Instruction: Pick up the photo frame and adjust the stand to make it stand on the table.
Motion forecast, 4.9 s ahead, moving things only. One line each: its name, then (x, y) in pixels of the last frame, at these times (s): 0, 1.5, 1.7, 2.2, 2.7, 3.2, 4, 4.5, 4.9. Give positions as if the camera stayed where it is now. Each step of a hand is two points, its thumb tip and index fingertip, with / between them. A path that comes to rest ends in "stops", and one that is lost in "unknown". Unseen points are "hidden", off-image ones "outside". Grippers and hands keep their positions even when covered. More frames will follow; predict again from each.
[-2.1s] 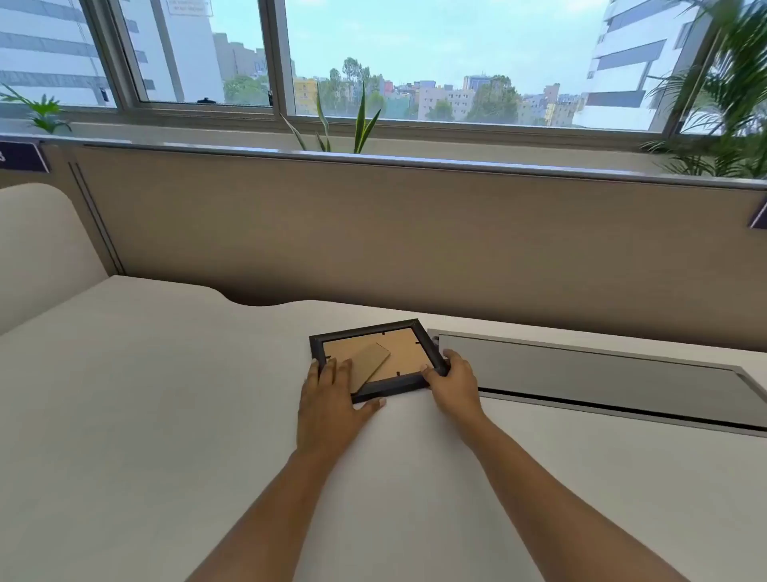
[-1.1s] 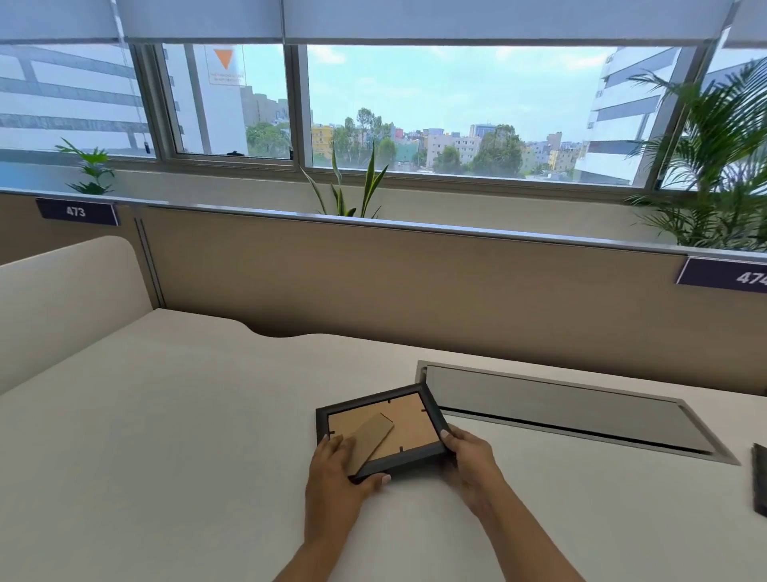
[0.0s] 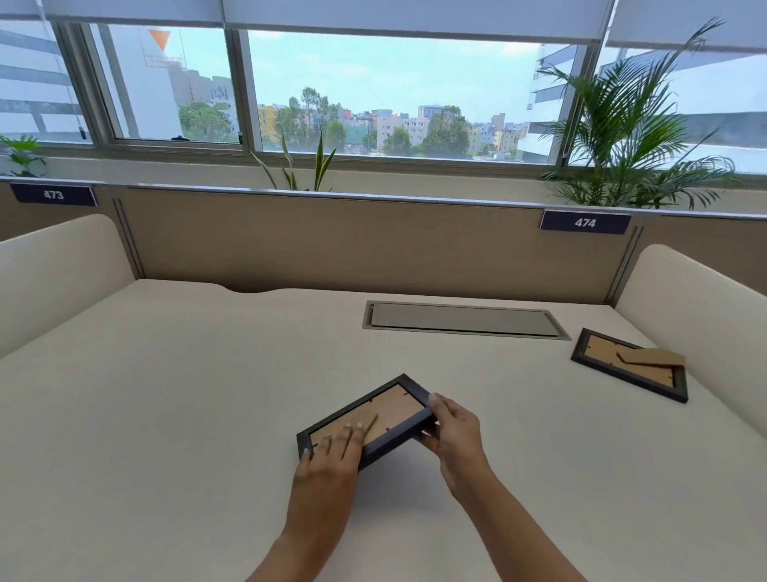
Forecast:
brown photo frame with donut picture: (368, 424) (373, 416) (381, 408) (341, 402) (329, 380) (346, 380) (352, 378) (353, 379) (354, 363)
left hand: (342, 502)/(352, 440) (340, 427)/(342, 413) (361, 425)/(322, 387) (401, 424)/(378, 382) (334, 386)/(325, 361) (333, 378)/(325, 358) (339, 383)/(325, 356) (339, 394)/(326, 365) (343, 393)/(329, 363)
right hand: (429, 395)/(418, 395) (422, 428)/(415, 421) (430, 425)/(430, 407) (391, 435)/(380, 412) (355, 429)/(344, 393) (377, 406)/(391, 356) (385, 410)/(388, 360) (385, 418)/(383, 366) (356, 369)/(367, 336)

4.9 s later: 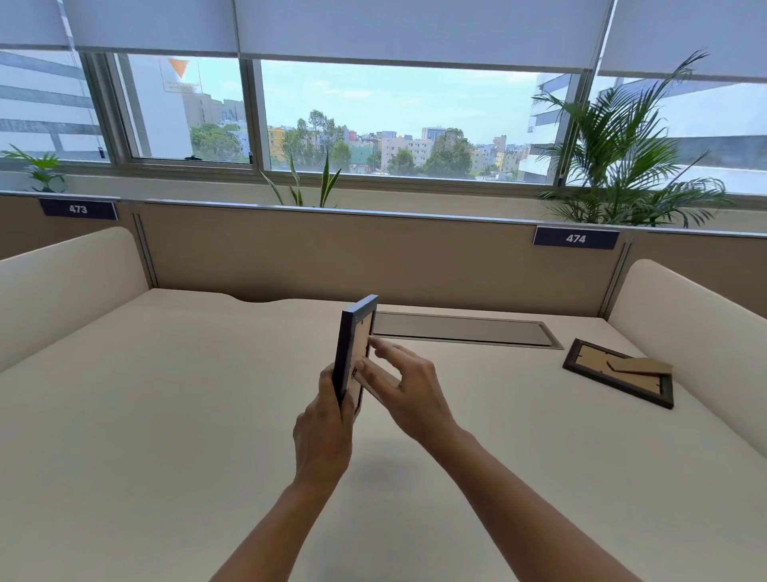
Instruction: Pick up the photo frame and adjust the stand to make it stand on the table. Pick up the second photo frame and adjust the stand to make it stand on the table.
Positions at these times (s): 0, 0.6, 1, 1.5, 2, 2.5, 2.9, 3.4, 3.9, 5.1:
brown photo frame with donut picture: (355, 355) (357, 362) (346, 355) (344, 366) (347, 370) stops
left hand: (344, 385)/(332, 359) (379, 391)/(360, 350) (306, 352)/(289, 335) (309, 367)/(302, 356) (316, 370)/(305, 360) (326, 402)/(303, 387) (338, 445)/(301, 420) (431, 479)/(411, 429) (526, 460)/(512, 416) (590, 373)/(566, 351)
right hand: (356, 361)/(367, 334) (374, 347)/(370, 333) (376, 337)/(371, 321) (374, 342)/(368, 328) (378, 346)/(373, 335) (370, 411)/(384, 388) (392, 450)/(399, 420) (443, 469)/(454, 440) (572, 440)/(585, 421) (638, 381)/(671, 381)

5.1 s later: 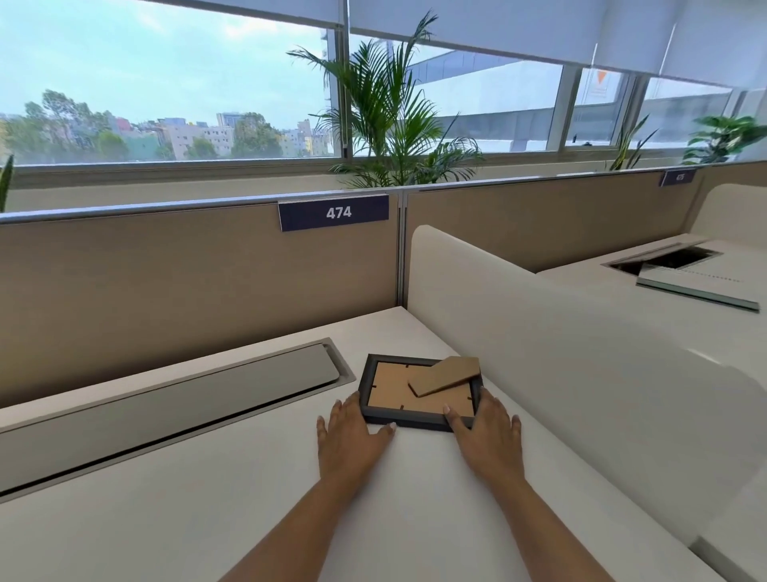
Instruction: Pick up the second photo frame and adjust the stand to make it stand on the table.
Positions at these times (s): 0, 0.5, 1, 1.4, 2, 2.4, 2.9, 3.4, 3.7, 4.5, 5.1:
black photo frame with birthday picture: (422, 391) (408, 398) (348, 457) outside outside hidden hidden hidden hidden hidden outside
left hand: (388, 416)/(355, 385) (353, 402)/(349, 393) (275, 470)/(267, 446) outside outside unknown
right hand: (448, 404)/(482, 384) (422, 438)/(455, 384) (382, 516)/(401, 442) outside outside unknown

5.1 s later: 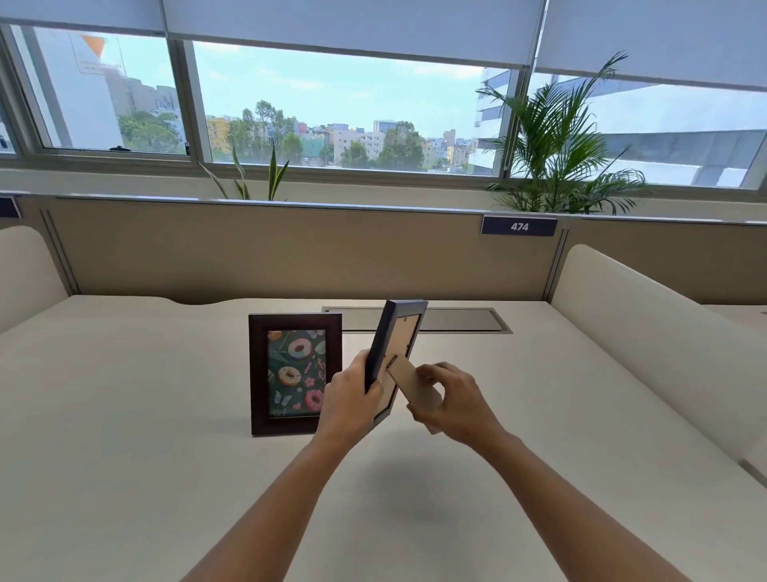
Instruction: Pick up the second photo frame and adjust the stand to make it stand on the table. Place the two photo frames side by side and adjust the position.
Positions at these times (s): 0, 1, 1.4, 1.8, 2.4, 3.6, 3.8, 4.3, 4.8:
black photo frame with birthday picture: (393, 360) (382, 366) (399, 359) (407, 362) (413, 375) stops
left hand: (378, 371)/(376, 346) (384, 369)/(374, 349) (413, 374)/(401, 348) (426, 392)/(408, 349) (393, 411)/(371, 383) (261, 370)/(224, 352) (269, 382)/(242, 362) (272, 388)/(261, 376) (259, 401)/(252, 385)
right hand: (405, 407)/(414, 369) (376, 421)/(374, 387) (392, 407)/(392, 385) (423, 397)/(424, 376) (434, 411)/(437, 389) (433, 412)/(439, 395) (437, 408)/(442, 391) (437, 405)/(440, 392) (435, 409)/(436, 394)

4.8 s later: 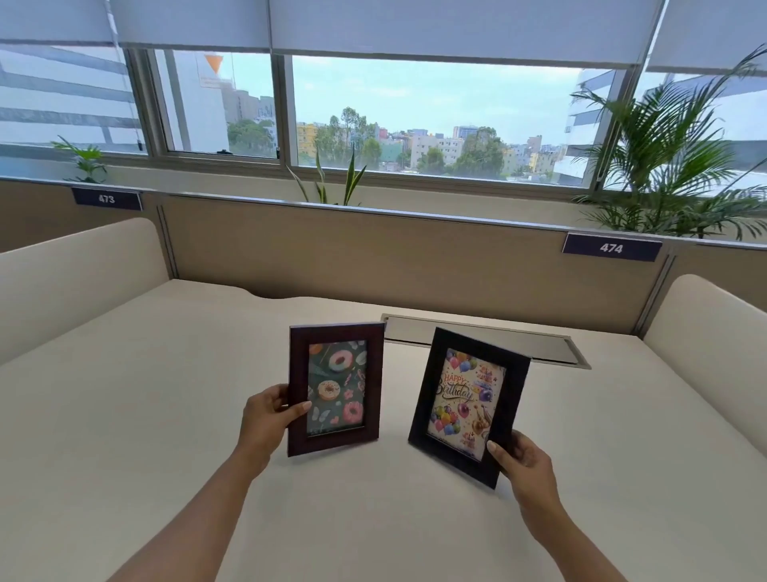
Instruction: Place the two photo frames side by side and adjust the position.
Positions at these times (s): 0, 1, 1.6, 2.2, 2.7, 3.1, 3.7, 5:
brown photo frame with donut picture: (337, 388) (75, 329) (81, 302) (105, 292) stops
black photo frame with birthday picture: (467, 404) (240, 332) (192, 299) (200, 288) stops
left hand: (310, 405)/(304, 387) (61, 354)/(51, 340) (72, 322)/(65, 315) (100, 312)/(90, 304) (112, 334)/(95, 320) stops
right hand: (489, 443)/(492, 427) (260, 359)/(267, 346) (209, 317)/(213, 307) (215, 302)/(219, 295) (207, 315)/(222, 304) stops

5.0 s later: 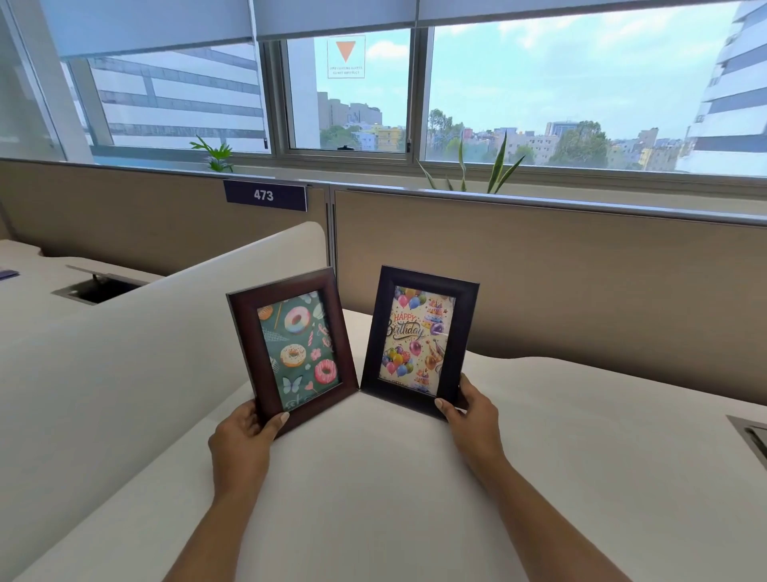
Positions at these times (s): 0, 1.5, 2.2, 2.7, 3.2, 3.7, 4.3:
left hand: (286, 416)/(271, 393) (282, 413)/(269, 386) (287, 410)/(270, 385) (283, 409)/(270, 386) (276, 409)/(265, 380) (275, 406)/(260, 378) (280, 404)/(259, 375)
right hand: (437, 399)/(450, 369) (438, 395)/(449, 366) (429, 395)/(452, 359) (433, 389)/(462, 356) (431, 389)/(461, 361) (441, 392)/(451, 369) (432, 389)/(451, 368)

